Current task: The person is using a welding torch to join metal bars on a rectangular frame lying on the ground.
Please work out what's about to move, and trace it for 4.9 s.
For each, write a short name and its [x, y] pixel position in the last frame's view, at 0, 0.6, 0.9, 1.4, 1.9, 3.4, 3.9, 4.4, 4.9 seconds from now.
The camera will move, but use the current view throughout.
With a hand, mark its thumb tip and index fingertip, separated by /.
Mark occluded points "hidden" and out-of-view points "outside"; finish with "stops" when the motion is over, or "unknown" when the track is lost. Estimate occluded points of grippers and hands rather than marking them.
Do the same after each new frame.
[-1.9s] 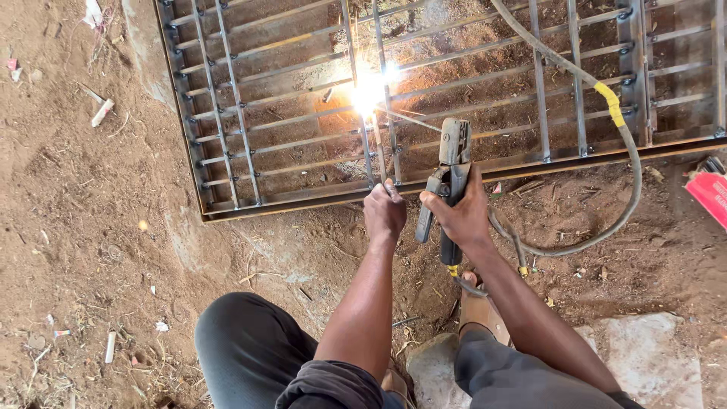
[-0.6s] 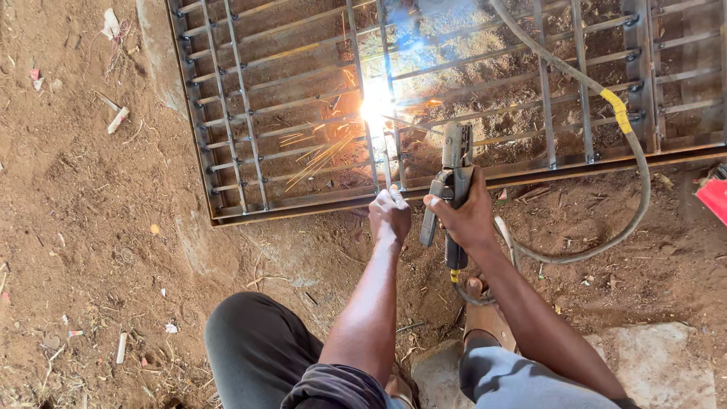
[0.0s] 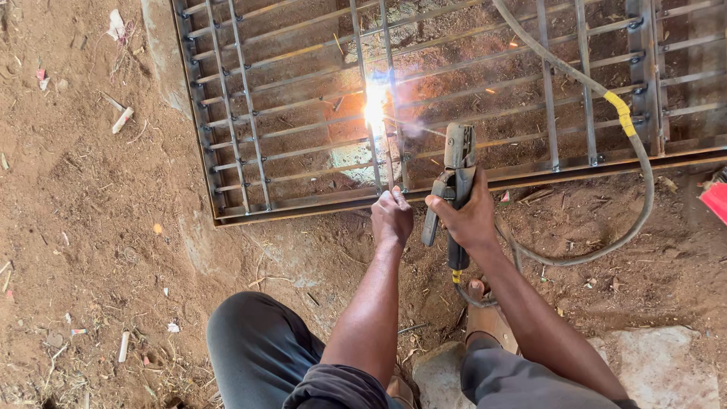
welding electrode holder: [458, 187] [461, 185] [479, 190] [480, 191] [480, 190] [479, 188] [481, 185] [481, 185] [498, 176]
short loose metal rod: [390, 180] [391, 178] [391, 180] [391, 179] [391, 179] [392, 179] [393, 177] [394, 177] [405, 173]
left hand: [393, 187]/[403, 204] [396, 185]/[400, 204] [395, 184]/[393, 200] [395, 191]/[395, 199] [396, 185]/[398, 201] [396, 182]/[400, 198] [397, 182]/[400, 199] [398, 183]/[402, 199] [410, 178]/[411, 193]
right hand: [430, 199]/[454, 175] [432, 198]/[457, 174] [449, 198]/[476, 177] [449, 198]/[476, 174] [449, 199]/[472, 182] [448, 195]/[472, 177] [450, 190]/[473, 174] [449, 192]/[475, 171] [457, 196]/[496, 163]

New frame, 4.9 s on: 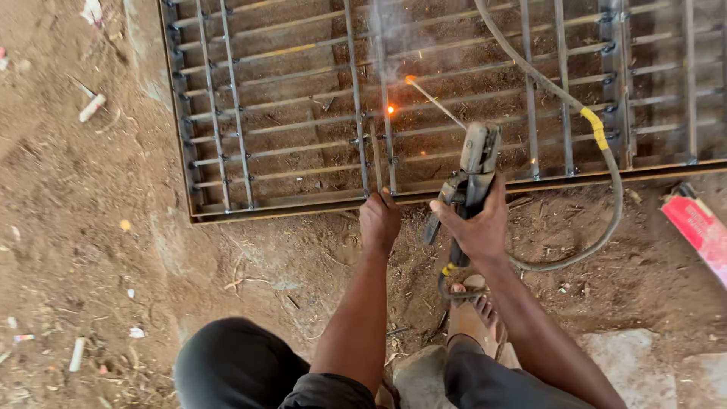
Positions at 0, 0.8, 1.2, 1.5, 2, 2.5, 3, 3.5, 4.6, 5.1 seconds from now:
welding electrode holder: [473, 187] [405, 185] [401, 158] [391, 159] [392, 152] [390, 150] [388, 150] [389, 147] [385, 148] [393, 142]
short loose metal rod: [379, 185] [404, 176] [419, 171] hidden hidden hidden hidden hidden hidden hidden
grey welding cable with yellow tape: [596, 127] [557, 141] [573, 134] [568, 138] [559, 141] stops
left hand: [385, 189]/[384, 204] [416, 181]/[418, 192] [421, 179]/[433, 191] [381, 190]/[379, 184] [393, 181]/[413, 181] [394, 178]/[415, 178] [393, 180]/[412, 176] [399, 176]/[420, 173] [394, 175]/[414, 173] [401, 172]/[420, 167]
right hand: [436, 204]/[471, 175] [426, 206]/[394, 157] [402, 176]/[399, 130] [391, 180]/[386, 131] [381, 170]/[382, 127] [379, 170]/[383, 124] [376, 172]/[381, 131] [377, 168]/[380, 124] [379, 168]/[376, 129] [383, 164]/[391, 119]

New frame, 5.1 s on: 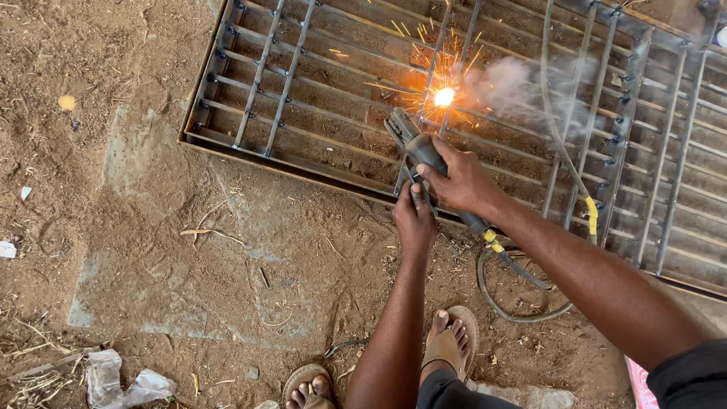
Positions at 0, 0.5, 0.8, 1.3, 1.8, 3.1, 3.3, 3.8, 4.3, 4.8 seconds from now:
welding electrode holder: [426, 157] [425, 155] [415, 159] [415, 158] [413, 158] [407, 158] [406, 160] [430, 164] [512, 177] [491, 173]
grey welding cable with yellow tape: [592, 215] [592, 215] [592, 215] [592, 215] [592, 215] [592, 215] [592, 215] [591, 219] [578, 235] [590, 225]
left hand: [415, 186]/[427, 190] [416, 185]/[425, 187] [407, 186]/[412, 177] [409, 188]/[413, 177] [408, 186]/[414, 177] [399, 187]/[405, 180] [400, 187]/[409, 183] [418, 190]/[407, 169] [495, 204]/[490, 172] [480, 184]/[480, 170]
right hand: [421, 171]/[435, 138] [419, 169]/[425, 143] [410, 177]/[420, 134] [410, 172]/[421, 131] [408, 173]/[420, 133] [403, 172]/[413, 135] [403, 172]/[410, 154] [427, 186]/[435, 141] [494, 186]/[506, 166] [464, 172]/[476, 166]

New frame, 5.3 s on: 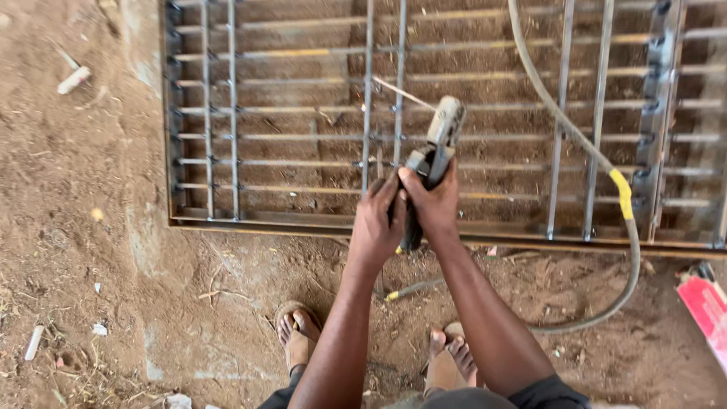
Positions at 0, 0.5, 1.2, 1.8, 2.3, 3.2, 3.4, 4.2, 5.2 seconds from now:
welding electrode holder: [432, 165] [426, 167] [424, 169] [422, 169] [421, 169] [448, 176] stops
left hand: [402, 193]/[399, 173] [395, 196]/[391, 172] [392, 198]/[390, 179] [394, 195]/[389, 173] [392, 195]/[389, 174] [415, 203]/[412, 180] [415, 200]/[415, 176] [413, 198]/[410, 174] [419, 194]/[413, 171]
right hand: [405, 175]/[428, 158] [399, 175]/[423, 157] [396, 176]/[422, 158] [394, 175]/[420, 156] [394, 173]/[417, 160] [420, 181]/[443, 165] [418, 179]/[440, 163] stops

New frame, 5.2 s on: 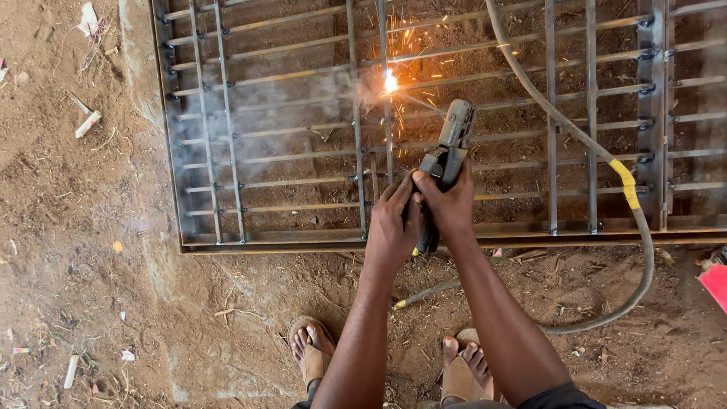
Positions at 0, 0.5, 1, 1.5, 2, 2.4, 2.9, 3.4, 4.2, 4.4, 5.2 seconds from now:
welding electrode holder: [445, 167] [445, 168] [454, 167] [482, 169] [441, 137] [471, 114] hidden hidden [524, 10] [472, 114] [406, 94]
grey welding cable with yellow tape: [627, 183] [627, 183] [638, 183] [719, 187] [669, 185] [674, 165] [679, 144] [680, 146] [657, 152] [667, 222] [649, 141]
left hand: [418, 193]/[411, 169] [414, 197]/[409, 175] [420, 202]/[420, 178] [431, 203]/[437, 189] [429, 177]/[442, 137] [462, 163]/[486, 164] [429, 142]/[443, 132] [583, 276]/[601, 272] [513, 196]/[522, 178] [457, 157]/[472, 138] [405, 121]/[414, 108]
right hand: [418, 174]/[440, 158] [416, 174]/[439, 159] [420, 177]/[444, 160] [431, 193]/[482, 149] [422, 192]/[458, 106] [522, 167]/[498, 67] [475, 110]/[489, 92] [566, 248]/[573, 213] [554, 62]/outside [498, 145]/[484, 87] [390, 121]/[412, 75]

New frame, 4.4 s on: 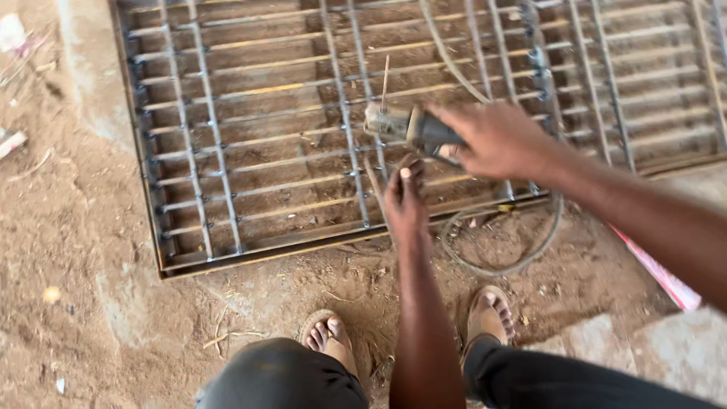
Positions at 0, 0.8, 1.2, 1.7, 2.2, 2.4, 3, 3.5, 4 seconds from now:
welding electrode holder: [429, 131] [342, 125] [342, 123] [339, 124] stops
grey welding cable with yellow tape: [554, 187] [540, 139] [538, 143] [527, 136] stops
left hand: [407, 170]/[409, 156] [339, 149]/[342, 139] [340, 148]/[345, 139] [339, 153]/[342, 142] stops
right hand: [454, 151]/[435, 111] [341, 146]/[352, 107] [342, 145]/[351, 111] [338, 145]/[349, 110] stops

